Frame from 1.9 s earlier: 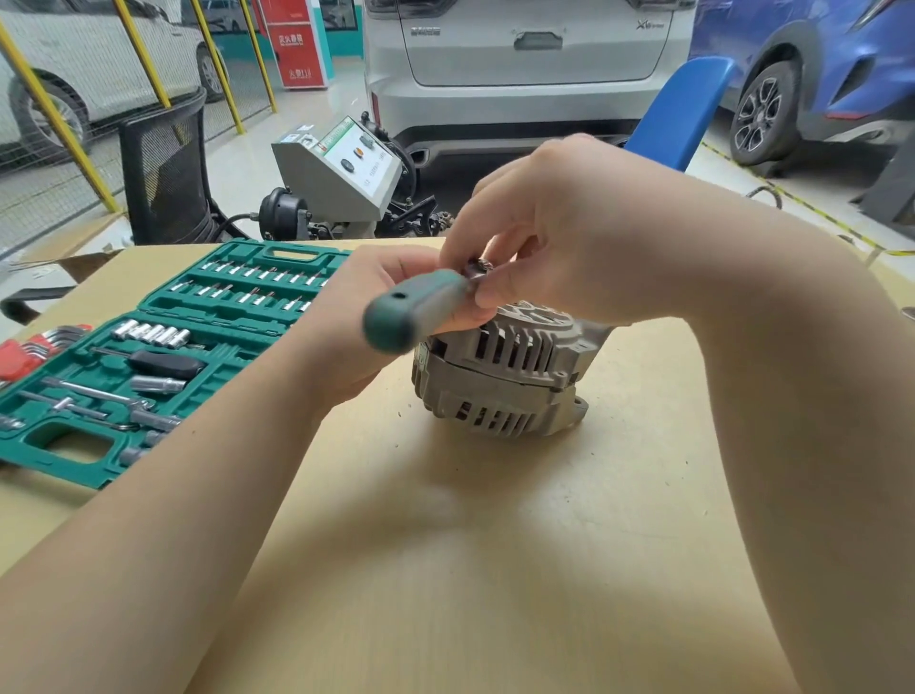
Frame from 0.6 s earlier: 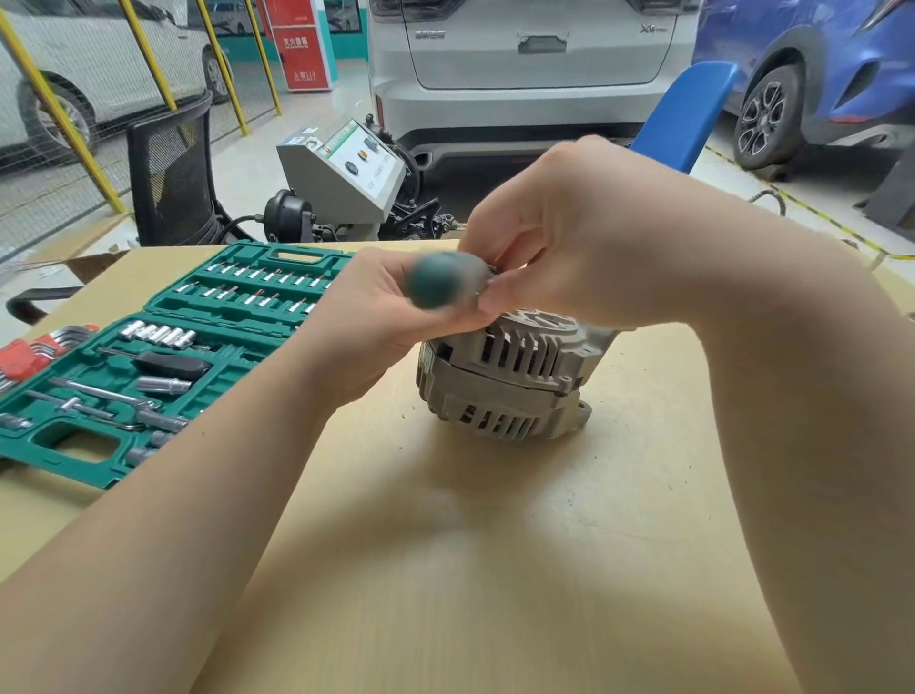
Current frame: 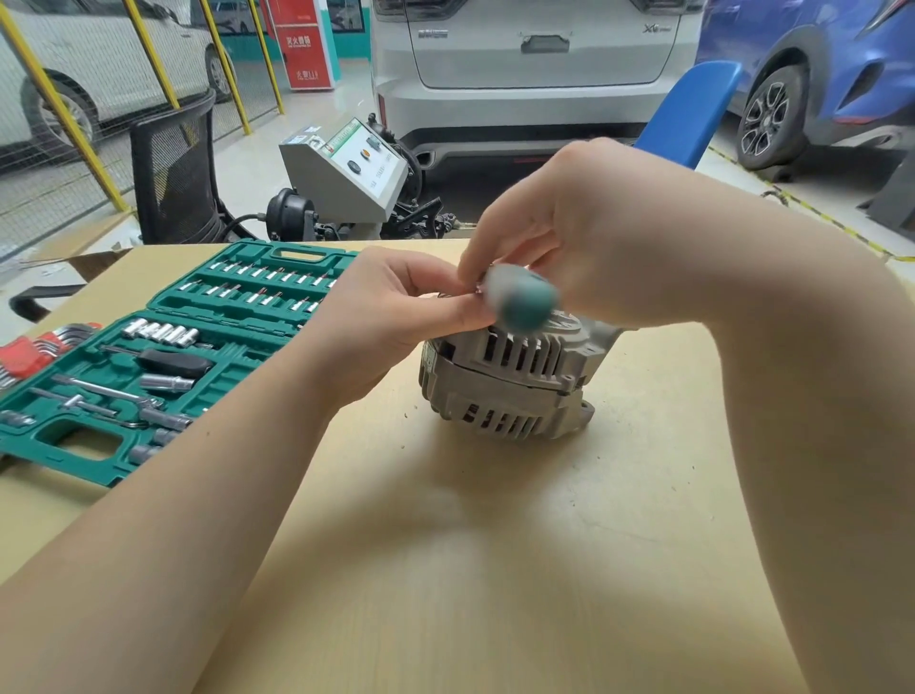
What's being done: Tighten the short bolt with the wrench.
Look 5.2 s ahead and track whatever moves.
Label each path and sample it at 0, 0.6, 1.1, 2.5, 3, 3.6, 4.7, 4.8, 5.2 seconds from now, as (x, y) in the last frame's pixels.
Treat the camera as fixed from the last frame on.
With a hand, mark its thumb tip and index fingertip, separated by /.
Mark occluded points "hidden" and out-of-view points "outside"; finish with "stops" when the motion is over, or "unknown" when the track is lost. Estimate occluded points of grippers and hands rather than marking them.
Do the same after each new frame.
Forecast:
ratchet wrench with green handle: (512, 292) (436, 268) (515, 304) (359, 248) (364, 242) (361, 246) (354, 265) (367, 269) (367, 279)
left hand: (493, 309)/(500, 298) (498, 312)/(502, 292) (498, 314)/(507, 303) (486, 319)/(494, 291) (489, 318)/(499, 294) (489, 318)/(498, 292) (490, 317)/(491, 279) (493, 313)/(501, 281) (496, 315)/(504, 288)
right hand: (499, 296)/(461, 289) (468, 300)/(452, 292) (480, 298)/(460, 296) (441, 286)/(417, 274) (444, 282)/(416, 271) (443, 284)/(419, 267) (430, 288)/(412, 277) (445, 294)/(419, 284) (441, 294)/(415, 278)

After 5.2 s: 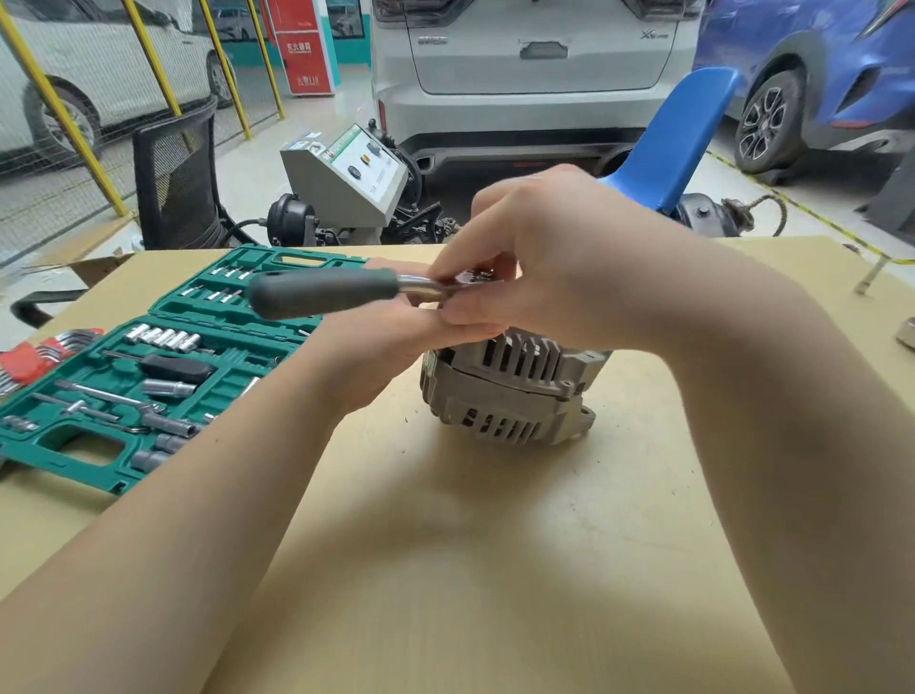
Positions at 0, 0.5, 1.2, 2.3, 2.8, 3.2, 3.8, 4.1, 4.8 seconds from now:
ratchet wrench with green handle: (369, 286) (427, 295) (430, 285) (371, 233) (367, 268) (492, 321) (403, 278) (373, 339) (436, 319)
left hand: (496, 321)/(504, 295) (501, 318)/(504, 300) (500, 315)/(488, 292) (496, 314)/(504, 302) (491, 308)/(502, 306) (485, 304)/(502, 290) (481, 294)/(490, 294) (487, 336)/(480, 338) (488, 312)/(487, 302)
right hand: (442, 300)/(416, 285) (464, 309)/(437, 298) (452, 312)/(462, 307) (417, 260)/(474, 295) (428, 280)/(443, 306) (477, 307)/(443, 301) (464, 270)/(472, 294) (447, 295)/(404, 305) (465, 304)/(444, 299)

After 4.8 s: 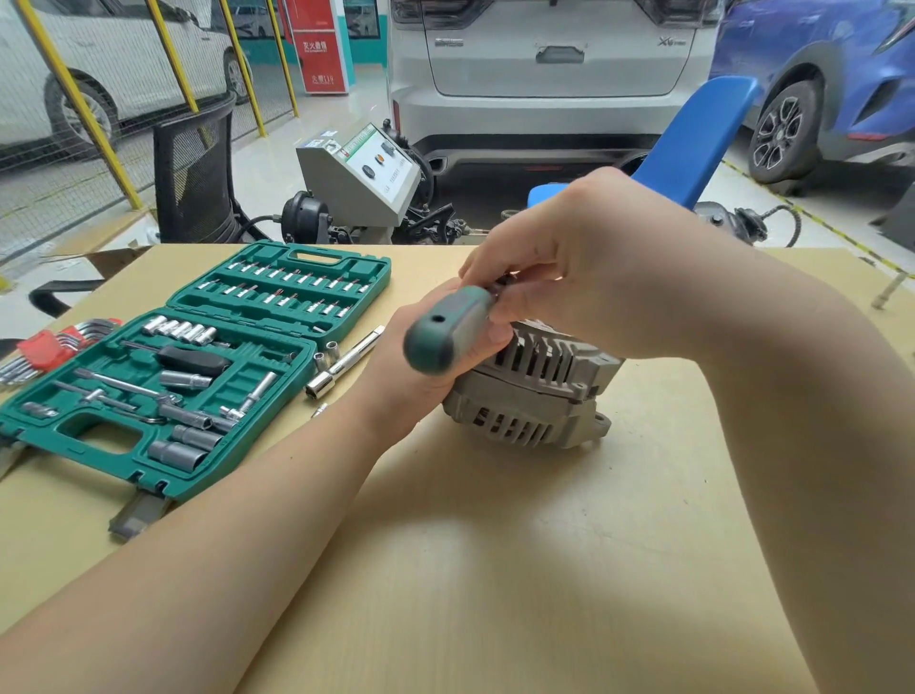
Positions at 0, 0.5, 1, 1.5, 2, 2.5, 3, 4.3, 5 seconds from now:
ratchet wrench with green handle: (457, 321) (464, 308) (438, 280) (429, 267) (390, 241) (439, 239) (404, 230) (550, 313) (498, 295)
left hand: (508, 315)/(505, 305) (509, 315)/(514, 305) (501, 312)/(510, 308) (503, 300)/(516, 288) (517, 308)/(525, 300) (512, 310)/(522, 283) (508, 313)/(526, 299) (486, 298)/(511, 286) (496, 304)/(515, 284)
right hand: (487, 307)/(467, 300) (488, 308)/(473, 296) (472, 304)/(465, 300) (463, 284)/(466, 294) (444, 267)/(482, 288) (457, 236)/(503, 271) (458, 268)/(487, 288) (516, 297)/(468, 292) (488, 298)/(474, 296)

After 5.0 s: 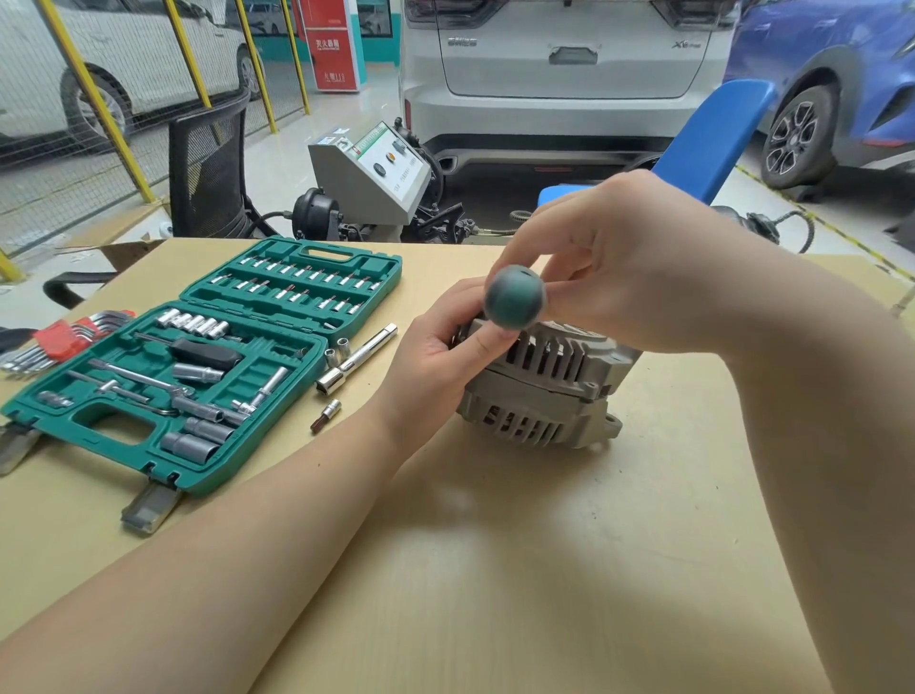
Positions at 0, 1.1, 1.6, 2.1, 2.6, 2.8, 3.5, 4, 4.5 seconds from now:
ratchet wrench with green handle: (515, 295) (473, 286) (416, 256) (445, 237) (429, 263) (599, 333) (446, 267) (464, 271) (444, 207)
left hand: (511, 304)/(530, 285) (517, 294)/(533, 272) (524, 298)/(544, 293) (531, 307)/(546, 281) (525, 305)/(546, 296) (523, 301)/(546, 288) (534, 299)/(555, 293) (541, 326)/(549, 305) (537, 308)/(556, 293)
right hand: (505, 298)/(491, 295) (493, 283)/(478, 284) (452, 276)/(487, 294) (449, 240)/(521, 266) (485, 297)/(479, 300) (542, 314)/(504, 308) (475, 304)/(493, 298) (478, 295)/(543, 317) (468, 255)/(508, 254)

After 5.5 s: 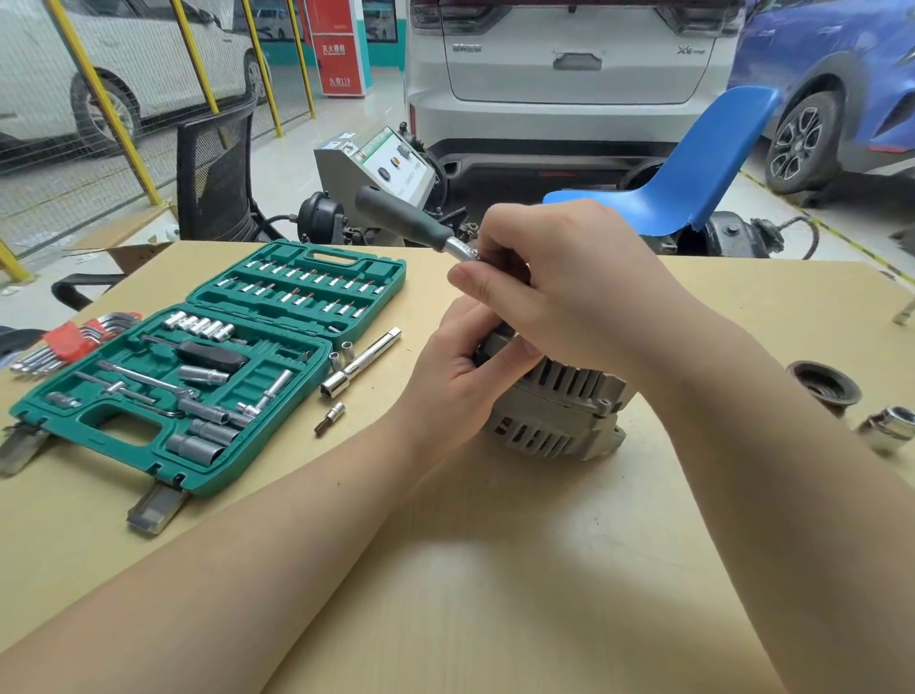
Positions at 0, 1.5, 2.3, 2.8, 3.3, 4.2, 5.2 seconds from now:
ratchet wrench with green handle: (433, 235) (471, 238) (518, 302) (513, 296) (459, 288) (379, 297) (420, 254)
left hand: (540, 316)/(557, 297) (540, 315)/(561, 283) (532, 328)/(560, 322) unknown
right hand: (459, 265)/(500, 273) (479, 258)/(498, 256) (341, 224)/(358, 252) (364, 203)/(407, 251) (359, 282)/(352, 293) (374, 312)/(357, 304) (409, 279)/(400, 288)

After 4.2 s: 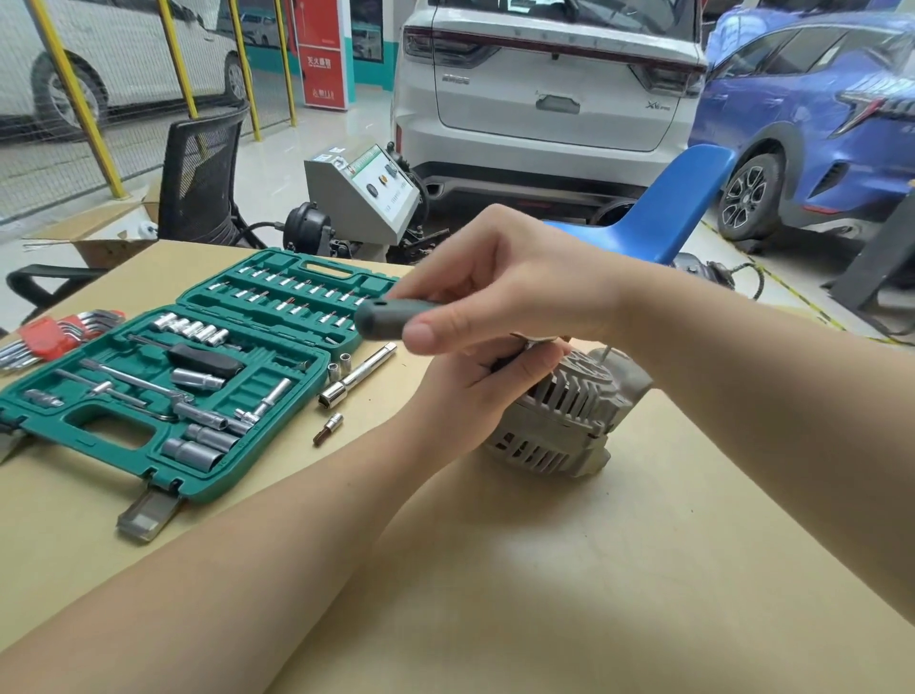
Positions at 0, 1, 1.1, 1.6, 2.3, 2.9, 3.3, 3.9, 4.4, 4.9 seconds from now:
ratchet wrench with green handle: (415, 316) (446, 278) (443, 267) (441, 297) (462, 277) (465, 271) (525, 337) (482, 272) (454, 275) (460, 304)
left hand: (553, 337)/(559, 338) (544, 337)/(538, 299) (546, 335)/(539, 299) (535, 334)/(523, 303) (546, 343)/(530, 328) (546, 347)/(530, 337) (546, 337)/(532, 346) (543, 342)/(532, 331) stops
right hand: (412, 330)/(392, 321) (437, 300)/(422, 308) (439, 289)/(428, 304) (450, 307)/(419, 306) (496, 304)/(518, 321) (504, 311)/(525, 328) (540, 345)/(521, 333) (506, 308)/(542, 328) (507, 322)/(536, 333) (514, 331)/(519, 333)

